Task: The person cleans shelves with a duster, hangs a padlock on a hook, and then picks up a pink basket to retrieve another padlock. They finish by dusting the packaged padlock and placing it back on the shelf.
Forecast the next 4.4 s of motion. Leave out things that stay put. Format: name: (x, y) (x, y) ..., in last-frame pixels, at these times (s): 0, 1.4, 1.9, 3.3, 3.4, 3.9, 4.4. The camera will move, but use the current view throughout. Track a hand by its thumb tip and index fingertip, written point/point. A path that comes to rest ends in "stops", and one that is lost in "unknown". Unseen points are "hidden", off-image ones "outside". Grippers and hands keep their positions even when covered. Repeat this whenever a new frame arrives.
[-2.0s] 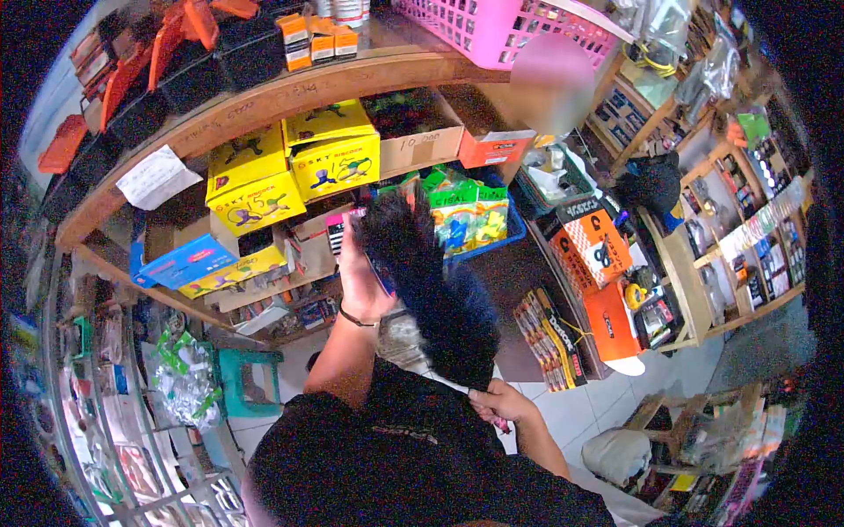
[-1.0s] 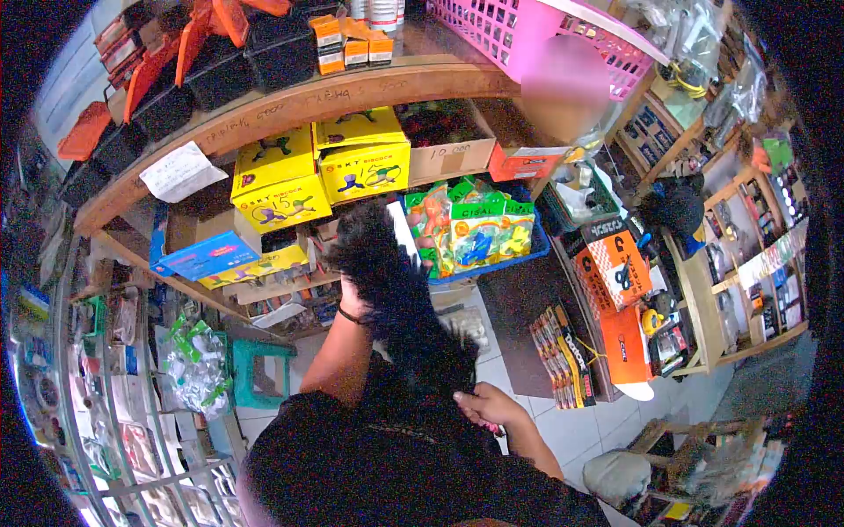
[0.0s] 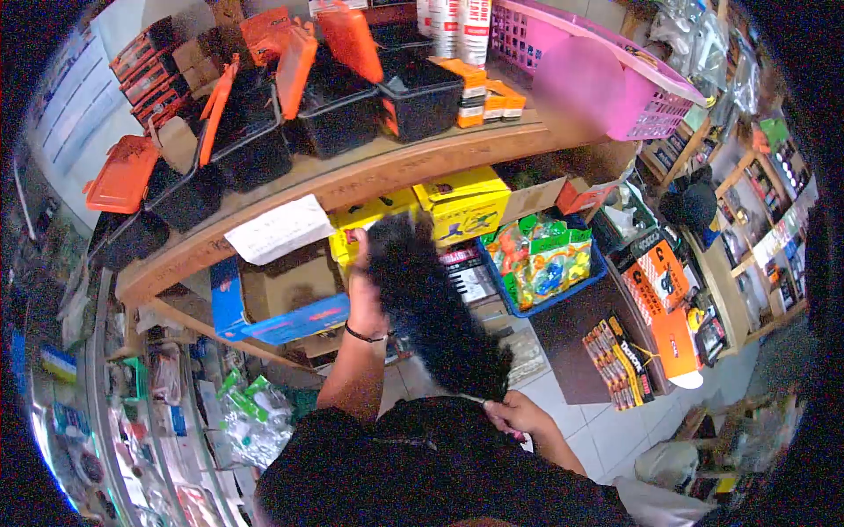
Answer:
black feather duster with pink handle: (446, 329) (433, 339) (476, 325) (472, 373) (493, 348) (416, 369) (383, 373)
brass padlock in dark blue pack: hidden hidden hidden (492, 305) (443, 322) (347, 278) hidden
left hand: (360, 234)/(401, 220) (346, 251)/(384, 230) (393, 273)/(430, 245) (443, 305)/(484, 278) (424, 297)/(447, 264) (312, 284)/(365, 266) (258, 322)/(303, 304)
right hand: (484, 405)/(500, 423) (455, 424)/(479, 448) (516, 401)/(537, 417) (536, 432)/(557, 439) (531, 419)/(550, 431) (466, 444)/(488, 462) (432, 449)/(454, 457)

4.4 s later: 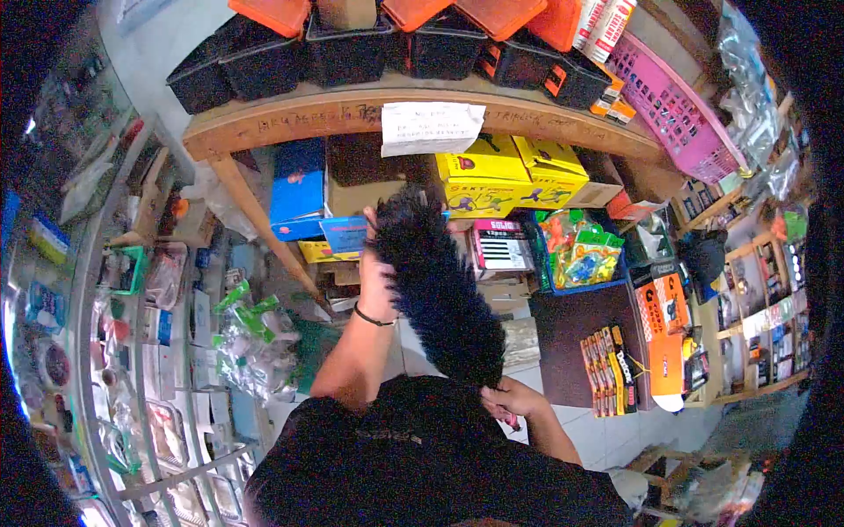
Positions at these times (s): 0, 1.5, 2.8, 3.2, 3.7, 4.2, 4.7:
black feather duster with pink handle: (446, 306) (457, 306) (503, 305) (486, 315) (506, 320) (515, 322) (523, 321)
brass padlock in dark blue pack: hidden (397, 252) (437, 253) (501, 245) (521, 246) (547, 255) (527, 249)
left hand: (367, 209)/(426, 203) (377, 220)/(425, 204) (391, 224)/(449, 205) (452, 234)/(499, 212) (477, 238)/(514, 211) (527, 244)/(550, 217) (492, 247)/(526, 214)
right hand: (480, 391)/(496, 404) (478, 385)/(490, 408) (502, 392)/(511, 412) (535, 390)/(547, 406) (560, 373)/(572, 387) (567, 377)/(584, 382) (570, 375)/(580, 381)

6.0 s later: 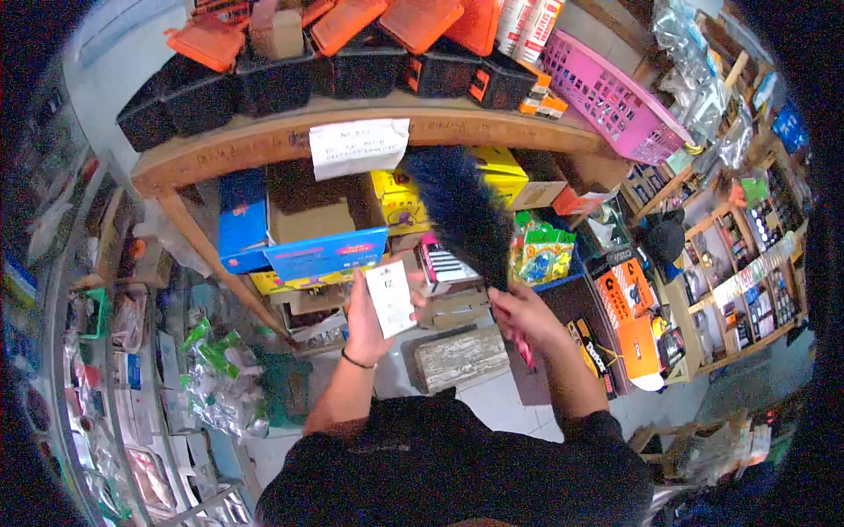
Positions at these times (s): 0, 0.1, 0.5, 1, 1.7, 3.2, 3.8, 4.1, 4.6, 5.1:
black feather duster with pink handle: (475, 237) (466, 214) (448, 171) stops
brass padlock in dark blue pack: (390, 299) (385, 309) (370, 322) (576, 75) (655, 29) hidden hidden hidden hidden hidden
left hand: (353, 269)/(400, 260) (352, 280)/(395, 271) (355, 298)/(354, 273) (603, 92)/(578, 33) (672, 37)/outside unknown
right hand: (492, 293)/(495, 307) (480, 252)/(479, 249) (461, 196)/(463, 169) (633, 196)/(651, 141) (661, 73)/(695, 34) unknown

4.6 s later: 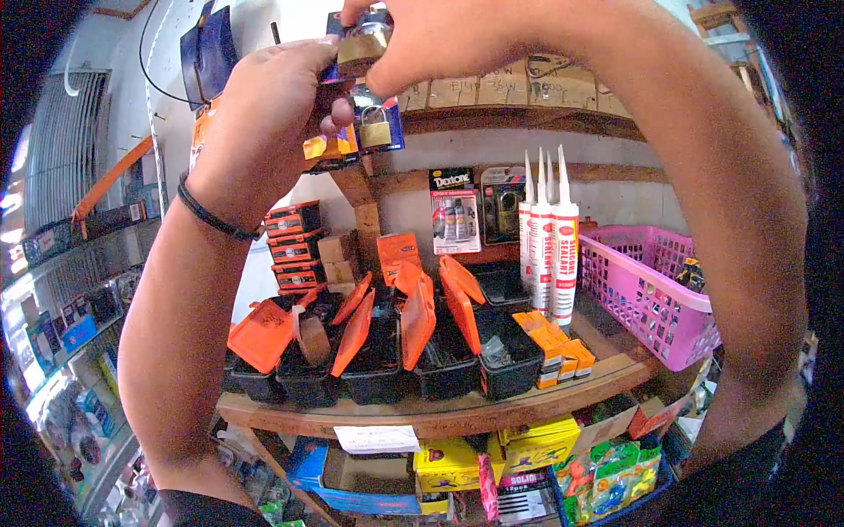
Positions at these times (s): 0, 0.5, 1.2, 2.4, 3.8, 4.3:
brass padlock in dark blue pack: (360, 42) (362, 110) (369, 117) (381, 118) stops
left hand: (340, 51)/(359, 78) (336, 133)/(348, 127) (296, 153)/(317, 148) (685, 383)/(695, 352) outside (724, 432)/(723, 389)
right hand: (398, 80)/(430, 44) (402, 139)/(370, 80) (390, 149)/(360, 109) (661, 378)/(657, 345) outside (746, 413)/(714, 373)

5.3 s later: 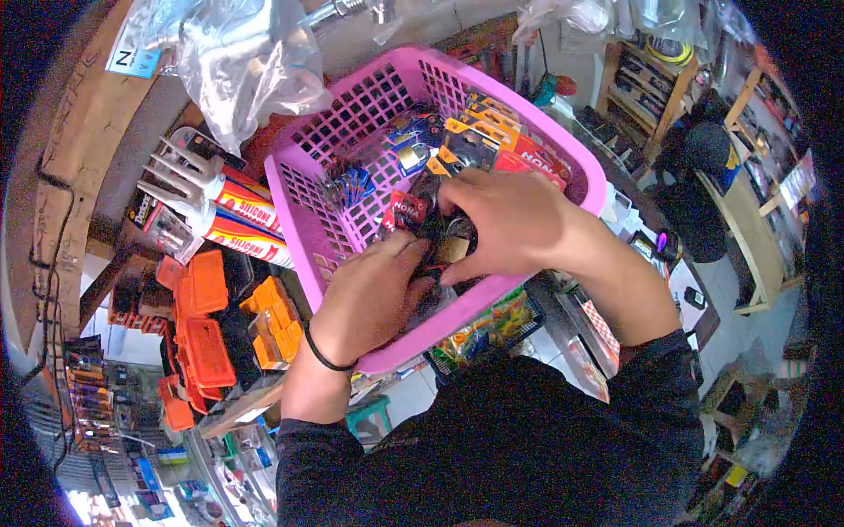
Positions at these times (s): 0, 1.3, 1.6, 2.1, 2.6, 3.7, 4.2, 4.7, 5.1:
black feather duster with pink handle: (314, 381) (314, 381) (314, 381) (314, 381) (314, 381) (362, 447) (362, 434) (372, 423) (367, 426)
brass padlock in dark blue pack: (455, 237) (438, 186) (442, 273) (399, 466) (342, 469) hidden (315, 421) (313, 430) (316, 422)
left hand: (426, 281)/(427, 246) (387, 265)/(391, 227) (398, 376)/(378, 338) (367, 476)/(395, 455) (317, 469)/(337, 466) (300, 443)/(311, 432) (291, 430)/(306, 413) (289, 432)/(296, 430) (292, 430)/(301, 417)
right hand: (459, 270)/(458, 204) (457, 236)/(434, 185) (445, 334)/(441, 323) (402, 484)/(383, 483) (358, 417)/(347, 421) (397, 472)/(412, 481) stops

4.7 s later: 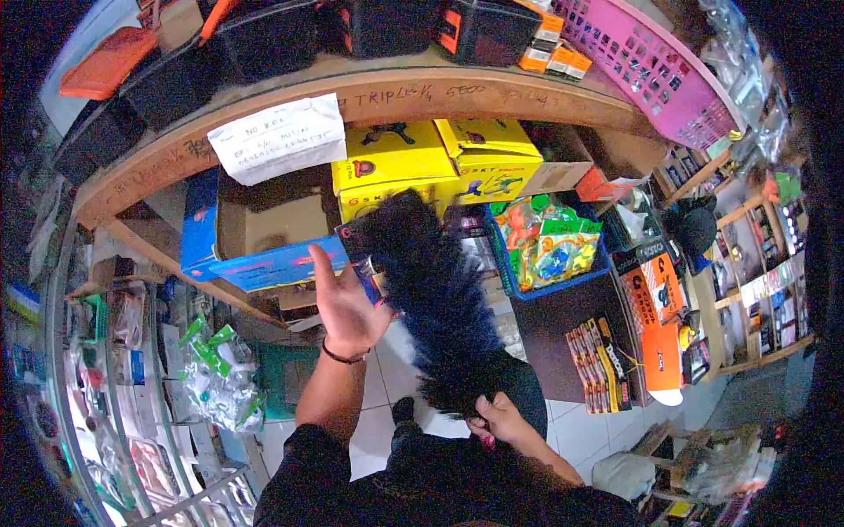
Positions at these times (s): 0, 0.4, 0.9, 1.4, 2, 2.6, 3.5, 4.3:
black feather duster with pink handle: (442, 310) (421, 319) (405, 348) (414, 339) (384, 368) (443, 275) (497, 199) (555, 206)
brass padlock in dark blue pack: (373, 261) (357, 265) (351, 267) (366, 260) (338, 299) (516, 189) (573, 122) (674, 144)
left hand: (306, 247)/(377, 219) (296, 260)/(356, 222) (295, 266)/(378, 240) (291, 263)/(372, 228) (246, 266)/(382, 275) (467, 125)/(597, 143) (558, 79)/(585, 93) (672, 90)/(690, 111)
right hand: (474, 397)/(482, 423) (462, 407)/(476, 428) (457, 415)/(471, 436) (461, 419)/(475, 436) (442, 453)/(455, 464) (479, 390)/(485, 412) (534, 294)/(533, 301) (573, 313)/(563, 329)

